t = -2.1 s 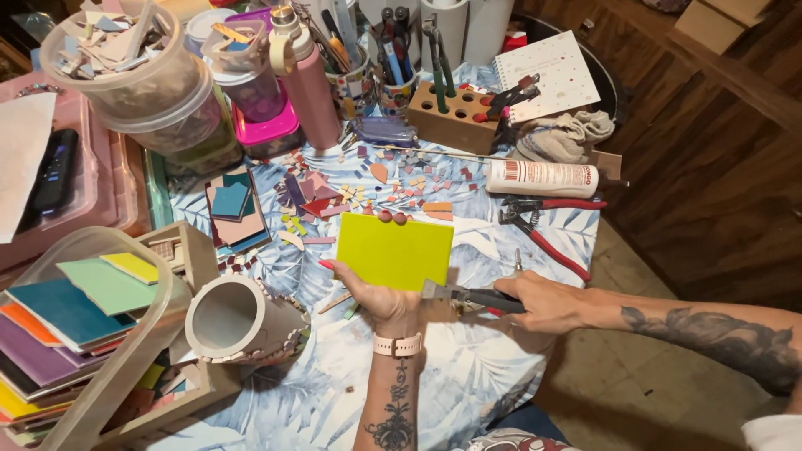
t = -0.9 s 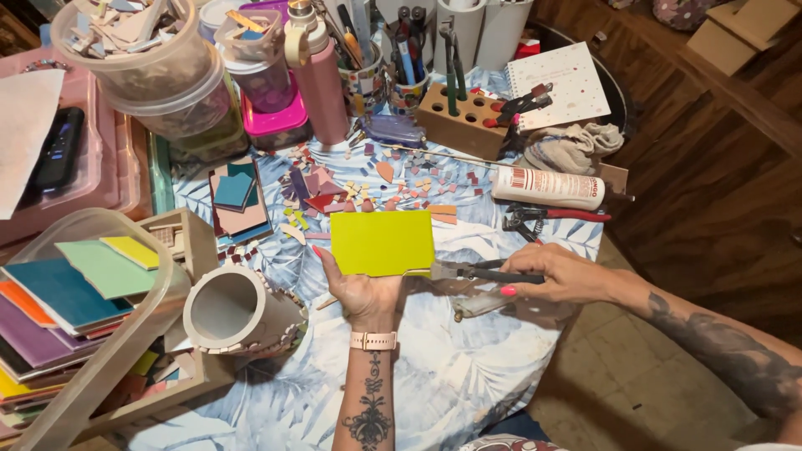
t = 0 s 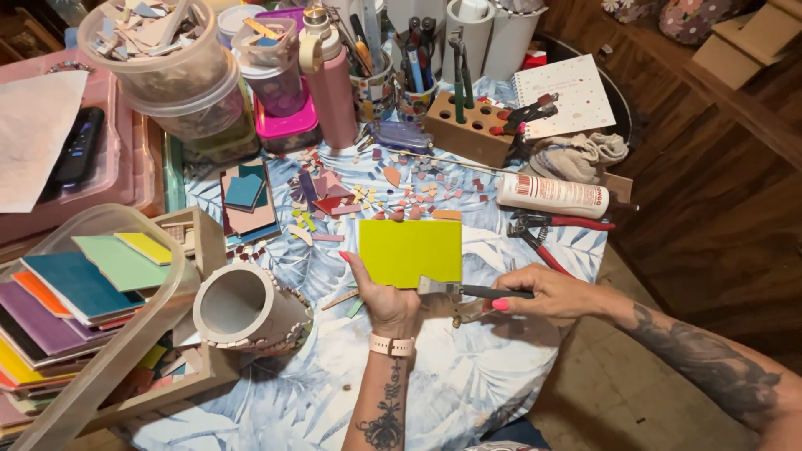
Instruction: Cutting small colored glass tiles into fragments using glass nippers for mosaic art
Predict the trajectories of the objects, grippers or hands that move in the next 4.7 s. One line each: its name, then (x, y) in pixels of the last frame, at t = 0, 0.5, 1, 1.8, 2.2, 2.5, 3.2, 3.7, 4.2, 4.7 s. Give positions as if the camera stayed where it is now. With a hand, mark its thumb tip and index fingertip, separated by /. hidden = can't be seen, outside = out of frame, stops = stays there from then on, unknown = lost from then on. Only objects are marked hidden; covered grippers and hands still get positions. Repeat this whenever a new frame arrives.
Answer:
lime green glass tile: (410, 253) (414, 252) (413, 256) (421, 257) (404, 246) (394, 240) (66, 211) (130, 261) (111, 254) (111, 254)
black-handled flat pliers: (471, 291) (471, 291) (470, 294) (478, 296) (470, 281) (476, 284) (524, 255) (556, 227) (526, 43) (487, 72)
left hand: (345, 252)/(381, 214) (341, 254)/(381, 210) (339, 257)/(383, 212) (356, 250)/(394, 216) (368, 244)/(377, 240) (362, 242)/(371, 237) (30, 162)/(17, 154) (107, 204)/(56, 202) (256, 346)/(278, 339) (334, 369)/(338, 358)
right hand: (491, 306)/(505, 313) (491, 310)/(505, 316) (492, 316)/(496, 291) (502, 315)/(503, 305) (496, 298)/(509, 296) (500, 306)/(514, 302) (545, 295)/(540, 283) (581, 253)/(563, 250) (503, 61)/(515, 28) (458, 88)/(497, 64)

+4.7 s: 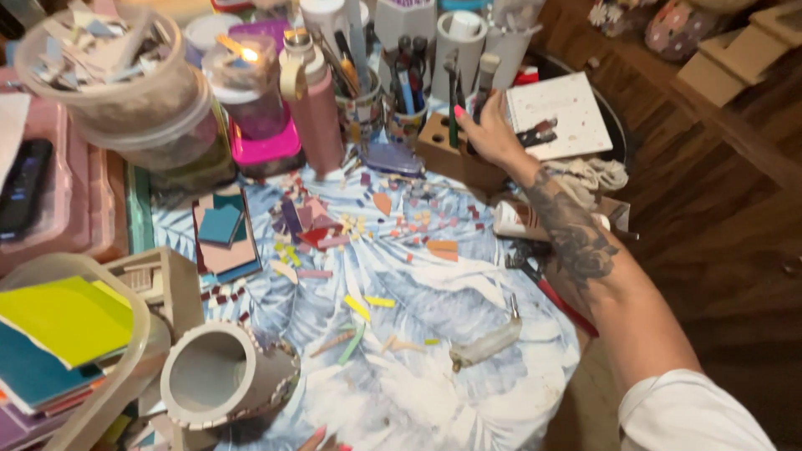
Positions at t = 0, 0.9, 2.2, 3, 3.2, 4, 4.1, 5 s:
black-handled flat pliers: (482, 100) (479, 139) stops
beige striped cloth: (591, 178) (591, 178) outside outside outside (408, 449) (419, 443) (446, 422)
clear-handled glass cutter: (487, 345) (487, 345) (487, 345) (472, 372) (447, 358) (351, 308) stops
left hand: (327, 426)/(331, 409) outside outside/(411, 433) outside/(391, 433) outside/(387, 436) outside/(352, 421) outside/(365, 422) outside
right hand: (453, 116)/(492, 89) (544, 323)/(547, 308) outside/(436, 443) (477, 390)/(463, 366) (412, 408)/(394, 392) (457, 430)/(438, 384) (475, 409)/(462, 372) (543, 385)/(530, 374)

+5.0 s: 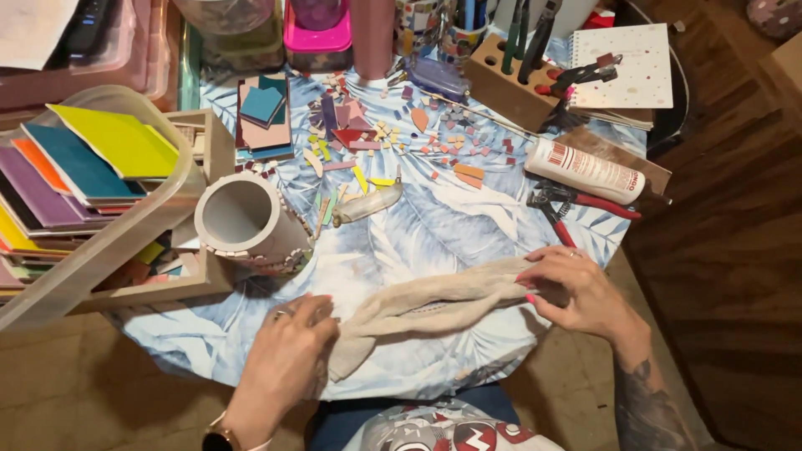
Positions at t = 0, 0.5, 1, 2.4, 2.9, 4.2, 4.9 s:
beige striped cloth: (432, 307) (443, 311) (434, 314) (417, 287) (415, 289) (412, 307) (413, 299)
left hand: (330, 343)/(333, 332) (358, 376)/(370, 358) (354, 332)/(350, 319) (358, 363)/(342, 337) (339, 351)/(328, 345) (312, 359)/(308, 363) (365, 342)/(326, 269)
right hand: (529, 294)/(520, 283) (492, 320)/(507, 320) (494, 262)/(497, 256) (509, 297)/(511, 286) (525, 302)/(525, 296) (511, 318)/(505, 313) (461, 297)/(464, 232)

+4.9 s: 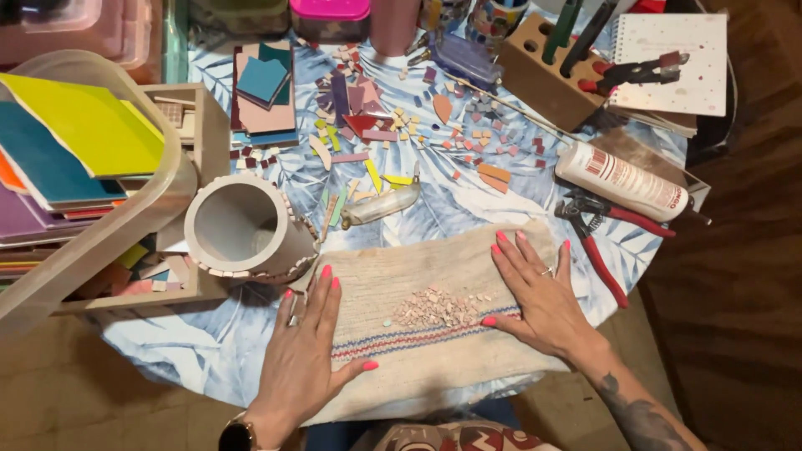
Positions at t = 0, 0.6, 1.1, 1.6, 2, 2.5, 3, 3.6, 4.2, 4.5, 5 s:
clear-handled glass cutter: (381, 204) (381, 204) (385, 189) (489, 85) (467, 39) (478, 42) stops
red-handled wheeled nippers: (598, 228) (598, 228) (598, 228) (598, 228) (598, 228) (598, 228) (608, 225) (598, 282) (532, 244) (517, 247) (514, 224)
left hand: (377, 364)/(338, 284) (384, 353)/(366, 329) (344, 337)/(338, 321) (326, 332)/(336, 324) (341, 333)/(336, 315) (342, 332)/(339, 318) (402, 370)/(416, 355) (492, 357)/(495, 287) (454, 356)/(461, 295) (414, 339)/(436, 275) (360, 273)/(361, 261)
right hand: (484, 320)/(493, 249) (438, 230)/(430, 207) (400, 187)/(409, 180) (503, 72)/(490, 69) (468, 50)/(478, 35) (561, 146)/(563, 117) (601, 255)/(608, 251) (604, 310)/(592, 303) (525, 272)/(507, 212) (513, 273)/(480, 246) (524, 238)/(531, 239)

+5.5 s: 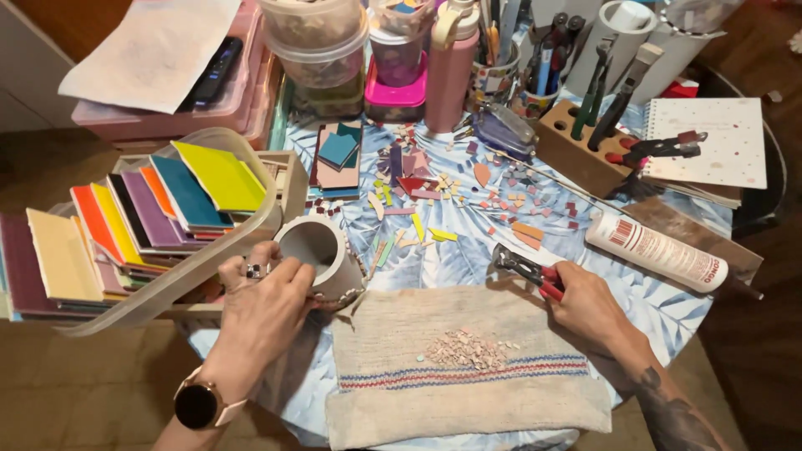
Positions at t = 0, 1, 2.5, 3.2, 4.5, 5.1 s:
red-handled wheeled nippers: (530, 271) (537, 252) (535, 253) (535, 295) (507, 246) (550, 232)
gray cylindrical mosaic vase: (318, 261) (313, 241) stops
left hand: (309, 302)/(302, 283) (323, 279)/(313, 253) (375, 362)/(386, 339) (454, 314)/(451, 317) (436, 272)/(435, 271) (428, 266)/(434, 274)
right hand: (546, 301)/(551, 281) (554, 282)/(559, 267) (558, 279)/(562, 271) (557, 315)/(545, 314) (509, 270)/(508, 264) (531, 264)/(520, 266)

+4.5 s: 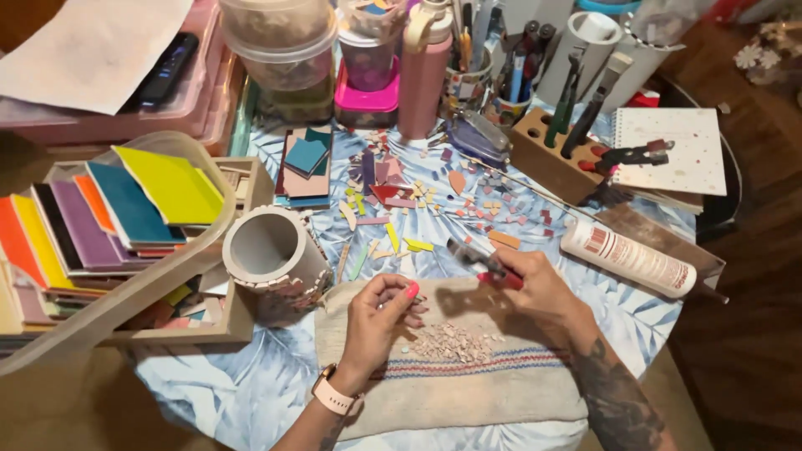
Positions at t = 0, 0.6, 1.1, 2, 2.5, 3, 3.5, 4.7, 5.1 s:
red-handled wheeled nippers: (486, 261) (532, 247) (473, 300) (461, 310) (462, 310) (464, 309) (467, 314) (465, 312) (459, 317)
tiny pale blue tile fragment: hidden hidden (398, 298) (410, 313) (410, 313) (412, 312) (418, 322) (408, 317) (411, 322)
left hand: (413, 290)/(412, 289) (404, 284)/(412, 292) (387, 286)/(394, 290) (401, 308)/(409, 308) (402, 308)/(411, 306) (404, 310)/(413, 306) (410, 317)/(419, 312) (401, 311)/(401, 300) (401, 314)/(395, 302)
right hand: (488, 285)/(487, 278) (513, 281)/(500, 282) (498, 325)/(475, 295) (491, 329)/(468, 302) (489, 327)/(469, 304) (493, 328)/(471, 306) (493, 330)/(485, 315) (479, 337)/(466, 299) (478, 336)/(460, 298)

